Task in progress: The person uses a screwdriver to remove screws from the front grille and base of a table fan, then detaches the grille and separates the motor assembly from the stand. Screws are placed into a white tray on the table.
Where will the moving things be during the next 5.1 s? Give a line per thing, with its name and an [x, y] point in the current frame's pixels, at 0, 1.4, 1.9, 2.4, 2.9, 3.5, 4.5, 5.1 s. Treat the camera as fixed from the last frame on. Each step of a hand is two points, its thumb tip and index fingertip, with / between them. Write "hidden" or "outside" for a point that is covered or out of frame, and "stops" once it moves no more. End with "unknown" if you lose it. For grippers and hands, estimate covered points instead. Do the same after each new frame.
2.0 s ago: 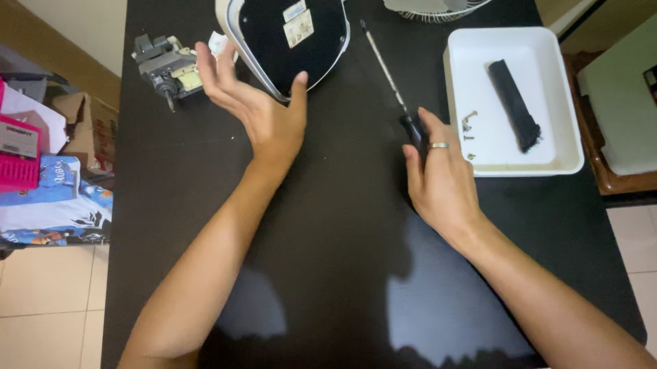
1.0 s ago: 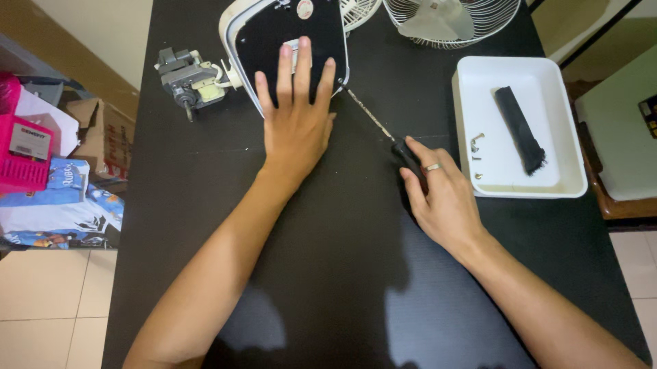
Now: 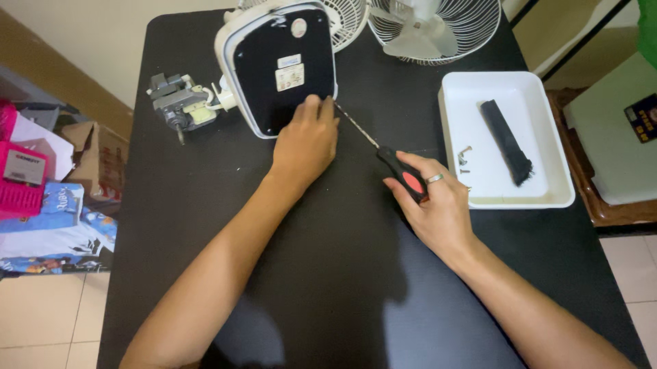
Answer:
red and black screwdriver: [379, 148] [374, 144] [368, 148] [368, 147] [369, 146] [369, 140] [366, 134] [365, 131]
white fan base with black underside: [279, 68] [266, 69] [269, 70] [266, 70] [268, 65] [271, 71] [264, 69] [262, 71]
left hand: [337, 122]/[328, 98] [310, 95]/[299, 11] [294, 82]/[302, 79] [299, 88]/[299, 86] [301, 83]/[302, 80] [307, 86]/[307, 87] [297, 86]/[304, 79] [292, 81]/[301, 80]
right hand: [389, 181]/[402, 155] [385, 167]/[400, 150] [386, 173]/[391, 154] [385, 172]/[398, 155] [384, 176]/[398, 163] [385, 161]/[399, 145] [381, 161]/[391, 141] [384, 165]/[391, 143]

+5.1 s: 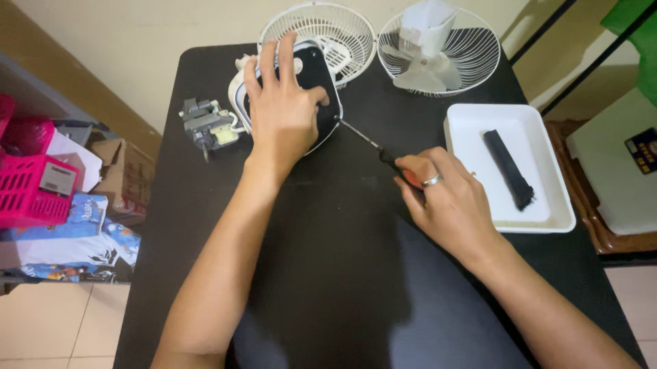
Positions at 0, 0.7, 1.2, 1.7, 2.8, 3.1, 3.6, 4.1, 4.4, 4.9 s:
right hand: [398, 182]/[406, 162] [392, 179]/[405, 153] [397, 177]/[406, 151] [399, 174]/[406, 153] [396, 174]/[403, 148] [392, 179]/[407, 146] [396, 169]/[408, 144] [394, 167]/[403, 140] [390, 176]/[402, 143] [390, 175]/[407, 140]

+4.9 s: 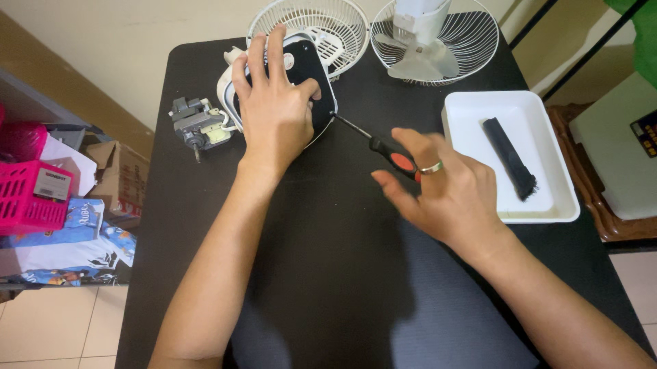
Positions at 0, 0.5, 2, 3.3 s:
red and black screwdriver: [375, 140] [375, 140] [383, 141] [387, 135]
right hand: [386, 172]/[403, 135] [385, 167]/[408, 128] [395, 156]/[396, 137] [400, 150]/[410, 130]

